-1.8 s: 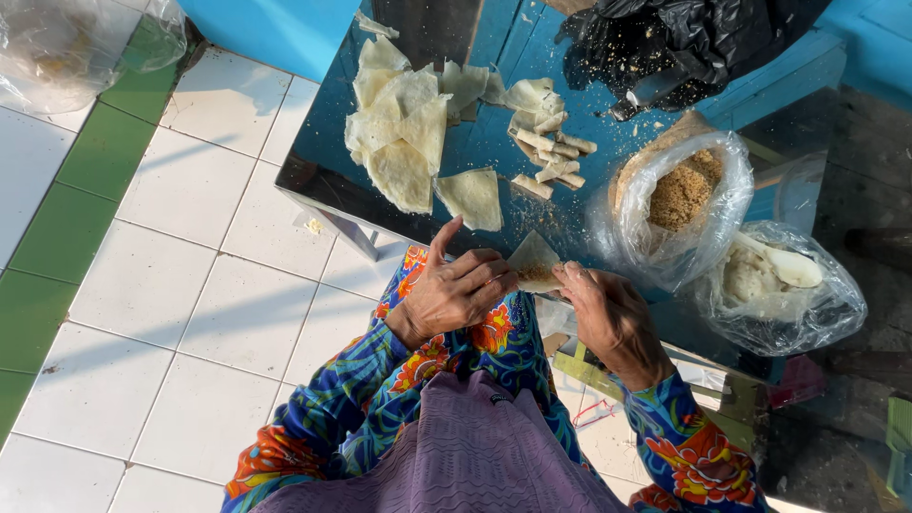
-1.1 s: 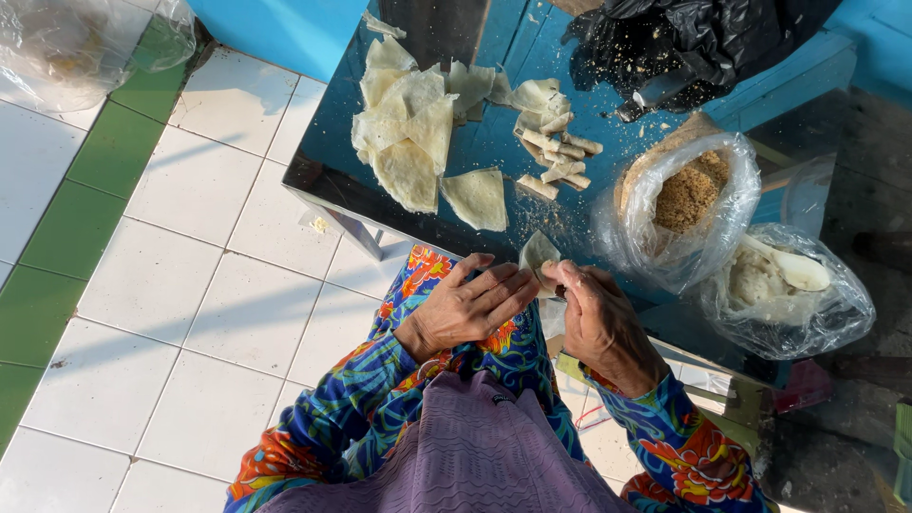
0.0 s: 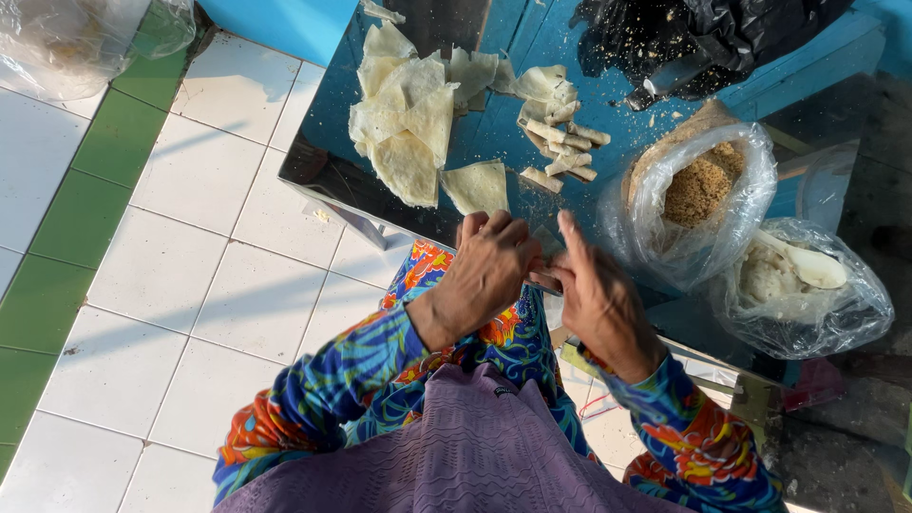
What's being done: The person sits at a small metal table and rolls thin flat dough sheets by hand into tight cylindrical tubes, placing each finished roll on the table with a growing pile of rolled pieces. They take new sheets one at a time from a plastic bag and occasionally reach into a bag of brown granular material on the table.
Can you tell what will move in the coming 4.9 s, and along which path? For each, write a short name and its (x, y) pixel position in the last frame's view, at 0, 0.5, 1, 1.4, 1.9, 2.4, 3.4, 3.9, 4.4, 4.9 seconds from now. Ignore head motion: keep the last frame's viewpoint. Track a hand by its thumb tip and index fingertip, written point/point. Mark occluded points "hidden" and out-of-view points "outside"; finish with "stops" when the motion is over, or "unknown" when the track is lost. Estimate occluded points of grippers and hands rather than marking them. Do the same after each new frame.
thin dough sheet rolled into a tube: (539, 242) (540, 242) (541, 242) (542, 243) (542, 246) (542, 248) (565, 164) (563, 149) stops
thin dough sheet rolled into a tube: (477, 187) (477, 187) (477, 187) (477, 187) (477, 187) (477, 187) (488, 192) (527, 219) (547, 246) (543, 255)
left hand: (527, 266)/(530, 261) (523, 276)/(530, 258) (540, 260)/(536, 251) (520, 281)/(530, 258) (524, 264)/(527, 247) (514, 276)/(518, 253) (458, 192)/(472, 166) (514, 209)/(516, 187) (525, 260)/(530, 221) (501, 287)/(515, 268)
right hand: (559, 269)/(566, 210) (549, 279)/(557, 226) (558, 261)/(563, 189) (556, 274)/(564, 234) (563, 255)/(569, 203) (555, 266)/(563, 224) (573, 184)/(600, 116) (548, 223)/(586, 141) (583, 255)/(632, 182) (775, 341)/(769, 291)

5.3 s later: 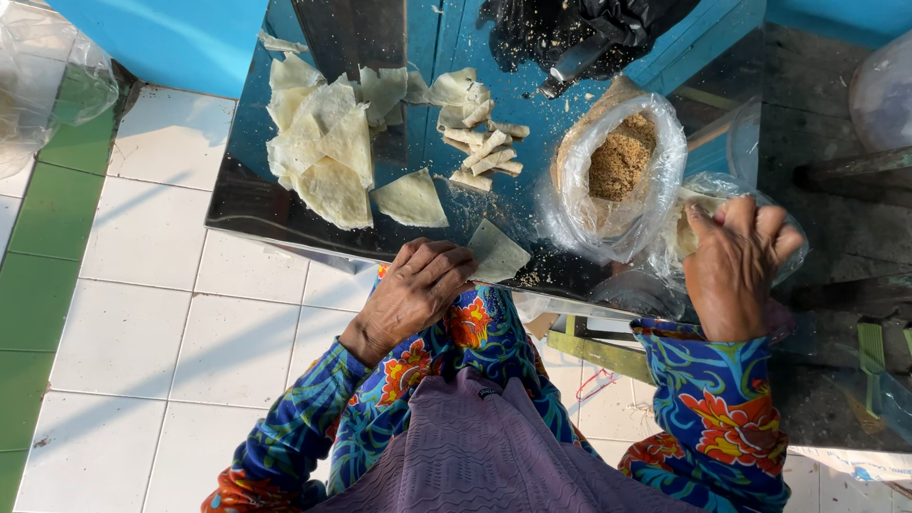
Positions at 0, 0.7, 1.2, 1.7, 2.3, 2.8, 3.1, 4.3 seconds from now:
left hand: (469, 290)/(474, 263) (472, 290)/(478, 268) (470, 287)/(481, 266) (468, 287)/(479, 264) (473, 287)/(480, 265) (476, 289)/(478, 267) (481, 286)/(481, 266) (473, 290)/(493, 262)
right hand: (701, 244)/(688, 218) (653, 263)/(613, 247) (538, 257)/(515, 228) (568, 263)/(529, 266) (618, 186)/(631, 155) (538, 240)/(548, 209) (505, 266)/(498, 248) (514, 290)/(519, 239)

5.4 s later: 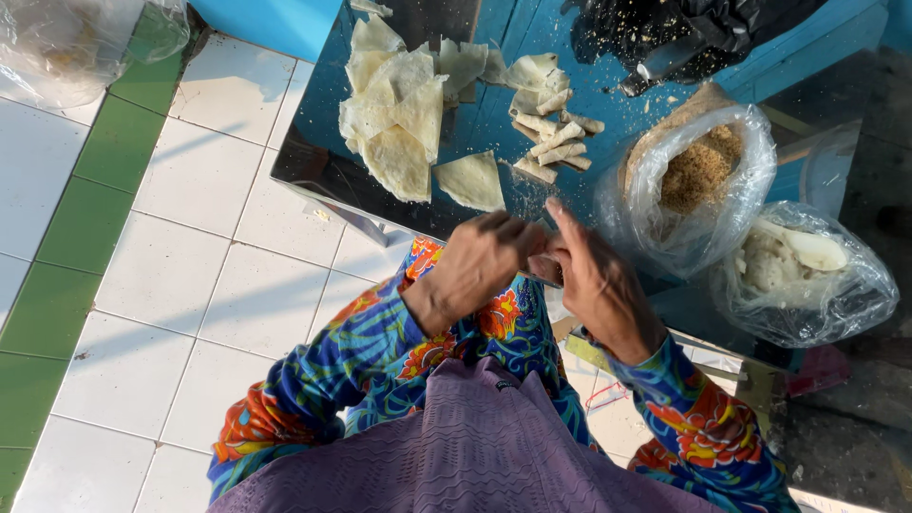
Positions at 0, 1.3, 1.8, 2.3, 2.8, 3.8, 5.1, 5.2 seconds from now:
thin dough sheet rolled into a tube: hidden (534, 211) (504, 148) stops
thin dough sheet rolled into a tube: (472, 181) (481, 179) (526, 221) (526, 222) (530, 228) (539, 236) (535, 249) (535, 249)
left hand: (529, 258)/(530, 244) (471, 199)/(468, 180) (512, 252)/(518, 227) (507, 233)/(510, 212) (529, 260)/(529, 218) (505, 280)/(522, 249) (491, 279)/(518, 260) (491, 278)/(516, 260)
right hand: (559, 259)/(557, 202) (549, 218)/(552, 159) (579, 207)/(595, 140) (554, 219)/(563, 162) (551, 228)/(553, 176) (590, 260)/(578, 222) (749, 321)/(741, 286) (740, 327)/(731, 291)

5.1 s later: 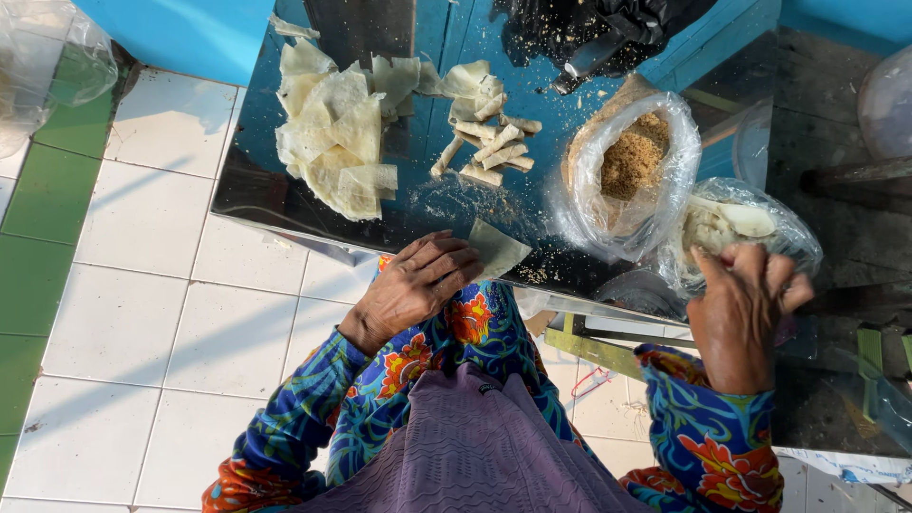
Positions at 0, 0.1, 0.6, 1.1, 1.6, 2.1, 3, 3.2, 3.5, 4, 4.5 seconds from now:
right hand: (705, 293)/(693, 261) (699, 299)/(685, 267) (688, 286)/(649, 248) (527, 248)/(485, 219) (533, 248)/(480, 219) (535, 264)/(486, 239) (607, 174)/(620, 138) (621, 174)/(649, 123) (535, 227)/(549, 194) (527, 271)/(522, 243) (521, 269)/(513, 241)

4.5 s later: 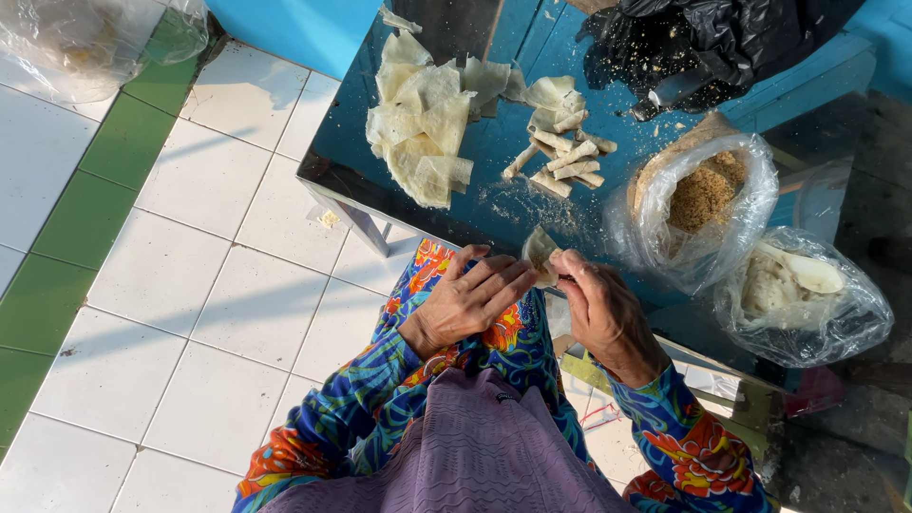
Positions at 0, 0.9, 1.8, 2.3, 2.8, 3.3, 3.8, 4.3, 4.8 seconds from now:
thin dough sheet rolled into a tube: (540, 255) (541, 240) (539, 232) (538, 227) hidden hidden hidden hidden hidden
thin dough sheet rolled into a tube: (442, 177) (442, 177) (442, 177) (433, 174) (498, 193) (554, 237) (550, 256) stops
left hand: (510, 289)/(535, 269) (527, 271)/(533, 259) (520, 266)/(526, 248) (490, 198)/(498, 163) (490, 176)/(492, 178) (544, 229)/(533, 247) (528, 275)/(513, 249) (512, 290)/(532, 267) (513, 286)/(534, 264)
right hand: (564, 284)/(564, 254) (551, 269)/(559, 211) (555, 260)/(562, 198) (553, 249)/(557, 176) (557, 203)/(619, 123) (574, 246)/(609, 179) (585, 230)/(621, 163) (573, 277)/(542, 227) (596, 286)/(568, 256)

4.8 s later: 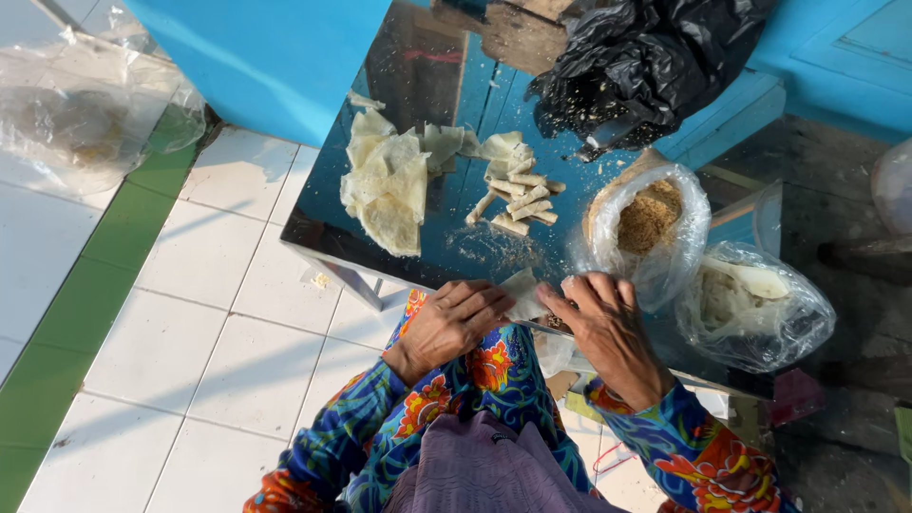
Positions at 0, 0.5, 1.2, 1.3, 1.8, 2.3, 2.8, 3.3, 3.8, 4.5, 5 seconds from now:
left hand: (495, 324)/(512, 300) (496, 322)/(506, 303) (506, 314)/(508, 297) (509, 314)/(508, 298) (498, 329)/(515, 301) (505, 323)/(526, 293) (514, 309)/(521, 294) stops
right hand: (574, 316)/(544, 289) (622, 227)/(634, 193) (541, 311)/(537, 278) (546, 320)/(546, 284) (552, 318)/(538, 289) (534, 325)/(563, 258) (539, 305)/(572, 243) (541, 305)/(556, 254) (539, 303)/(555, 252) (541, 299)/(550, 248) (547, 298)/(551, 246)

